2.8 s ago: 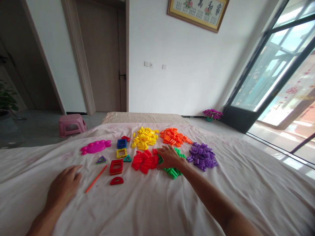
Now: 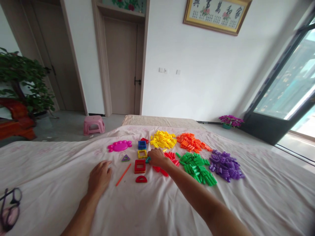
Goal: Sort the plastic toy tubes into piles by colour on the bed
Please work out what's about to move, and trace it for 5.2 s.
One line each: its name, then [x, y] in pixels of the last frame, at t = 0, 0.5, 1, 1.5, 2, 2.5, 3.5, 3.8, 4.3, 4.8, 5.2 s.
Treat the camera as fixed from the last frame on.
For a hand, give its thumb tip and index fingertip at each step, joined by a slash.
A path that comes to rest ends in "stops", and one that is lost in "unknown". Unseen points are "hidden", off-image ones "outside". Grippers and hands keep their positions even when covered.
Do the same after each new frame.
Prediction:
thin orange stick: [124, 174] [124, 174] [124, 174] [124, 174] [124, 174] [124, 174] [124, 174] [128, 169] [126, 171] [127, 169] [126, 171]
left hand: [109, 167]/[111, 161] [125, 165]/[126, 157] [119, 153]/[118, 147] [121, 149]/[119, 143] [128, 174]/[125, 163] [129, 175]/[129, 165] [123, 173]/[128, 168] [123, 173]/[128, 168] [122, 173]/[124, 173] [120, 171]/[122, 172] [123, 173]/[123, 173]
right hand: [150, 160]/[149, 158] [152, 174]/[145, 172] [156, 181]/[147, 180] [157, 181]/[148, 180] [146, 191]/[140, 183] [150, 181]/[146, 181] [148, 142]/[149, 142] [148, 141]/[147, 141] [145, 147]/[140, 144] [144, 180]/[138, 178] [143, 182]/[137, 183]

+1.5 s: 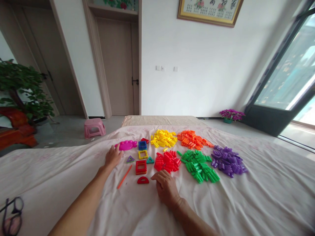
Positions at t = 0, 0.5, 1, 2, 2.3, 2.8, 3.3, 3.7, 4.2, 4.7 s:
thin orange stick: [125, 176] [125, 176] [125, 176] [125, 176] [127, 170] [126, 173] [127, 171] [127, 174] [124, 175] [124, 175]
left hand: [121, 151]/[119, 145] [129, 176]/[126, 165] [130, 177]/[130, 167] [125, 176]/[129, 170] [124, 175]/[129, 170] [123, 175]/[125, 176] [121, 173]/[123, 175] [124, 175]/[124, 175] [129, 152]/[126, 146] [124, 157]/[125, 152]
right hand: [159, 181]/[150, 180] [148, 193]/[141, 185] [151, 182]/[148, 182] [148, 142]/[149, 142] [148, 141]/[147, 141] [144, 147]/[139, 145] [145, 181]/[139, 179] [144, 183]/[138, 185] [145, 182]/[140, 181] [147, 182]/[140, 182]

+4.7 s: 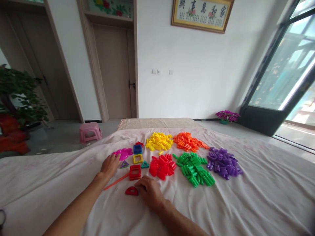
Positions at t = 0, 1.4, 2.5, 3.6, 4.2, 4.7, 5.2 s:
pink crab-shaped plastic plate: [122, 154] hidden [152, 167] [156, 165] [161, 162] stops
thin orange stick: [116, 182] [127, 174] hidden [118, 174] [135, 186] [82, 197] [107, 182]
stack of red square tiles: [135, 172] [135, 172] [137, 173] [85, 181] stops
red semicircle tile: [132, 191] [132, 191] [132, 191] [132, 191] [136, 192] [117, 192] [99, 192]
left hand: [118, 162]/[119, 157] [126, 178]/[129, 173] [136, 179]/[139, 171] [116, 177]/[122, 173] [140, 197]/[138, 192] [117, 175]/[117, 170] [131, 166]/[131, 165]

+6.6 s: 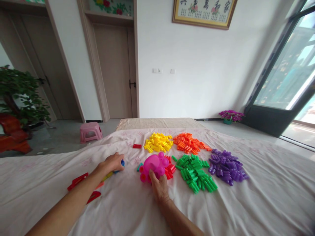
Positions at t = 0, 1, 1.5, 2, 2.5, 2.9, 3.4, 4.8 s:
pink crab-shaped plastic plate: [155, 167] [155, 165] [146, 171] [143, 171] [192, 146] [198, 156] [190, 156] [208, 169]
stack of blue square tiles: [121, 165] [103, 168] stops
pile of green toy tubes: [195, 172] [195, 172] [195, 172] [195, 172] [195, 172] [194, 173] [187, 173] [157, 184]
pile of red toy tubes: [169, 168] [169, 168] [169, 168] [169, 168] [169, 168] [169, 168] [169, 168] [131, 193]
left hand: [121, 168]/[122, 162] [123, 168]/[127, 167] [136, 175]/[138, 175] [135, 178]/[134, 178] [128, 186]/[130, 184] [127, 188]/[131, 184] [127, 188]/[132, 185] [161, 222]/[164, 196]
right hand: [151, 170]/[151, 174] [152, 169]/[151, 175] [145, 173]/[146, 176] [142, 179]/[143, 180] [195, 152]/[196, 150] [203, 160]/[202, 161] [196, 162]/[194, 159] [214, 178]/[210, 174]

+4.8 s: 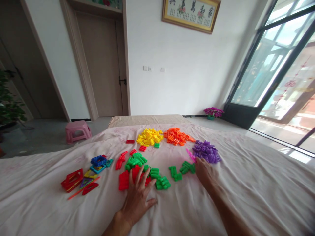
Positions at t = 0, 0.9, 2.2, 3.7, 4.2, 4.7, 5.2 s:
pink crab-shaped plastic plate: [191, 155] [173, 159] hidden [205, 160] [155, 159] [204, 136] [184, 146]
pile of purple toy tubes: [206, 151] [206, 151] [206, 151] [161, 162] [154, 159] [150, 156] [158, 156]
pile of green toy tubes: [150, 170] [145, 166] [138, 159] [135, 163] [135, 163] [130, 160] [129, 159]
pile of red toy tubes: [130, 174] [127, 176] [113, 178] [113, 180] [113, 180] [106, 181] [102, 184]
left hand: [154, 199]/[156, 179] [157, 194]/[164, 185] [136, 176]/[140, 172] [156, 190]/[164, 184] [165, 187]/[167, 176] [131, 174]/[137, 165] [133, 172]/[138, 165]
right hand: [195, 162]/[193, 160] [175, 162]/[174, 164] unknown

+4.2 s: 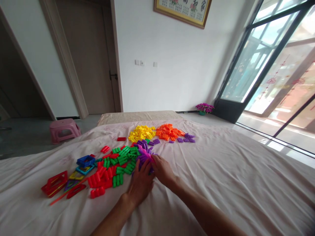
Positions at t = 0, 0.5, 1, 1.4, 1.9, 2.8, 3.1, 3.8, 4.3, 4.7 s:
pink crab-shaped plastic plate: [146, 155] [195, 130] [176, 141] [182, 128] [171, 130] [121, 147] [156, 138] [161, 136] [174, 124] [164, 124]
pile of purple toy tubes: [145, 155] [141, 153] [149, 152] [149, 152] [149, 152] [136, 178] [130, 175] [121, 173] [124, 167] [124, 167]
pile of green toy tubes: [124, 161] [120, 157] [120, 156] [120, 156] [120, 156] [102, 158] [106, 164] [105, 159] [108, 154] [108, 154]
pile of red toy tubes: [101, 179] [94, 181] [90, 184] stops
pile of orange toy tubes: [169, 132] [169, 132] [169, 132] [169, 132] [164, 133] [125, 156] [134, 161] [138, 163] [137, 158] [137, 158]
left hand: [156, 182]/[159, 171] [122, 171]/[128, 162] [123, 170]/[128, 162] [123, 170]/[129, 162] [123, 170]/[129, 162] [121, 168]/[119, 155] [156, 206]/[159, 187] [134, 171]/[136, 167] stops
right hand: [154, 162]/[150, 159] [199, 136]/[198, 132] [182, 147]/[178, 142] [188, 133]/[186, 130] [176, 134]/[174, 132] [132, 151]/[128, 148] [162, 141]/[160, 139] [167, 140]/[166, 138] [178, 127]/[178, 125] [169, 126]/[167, 126]

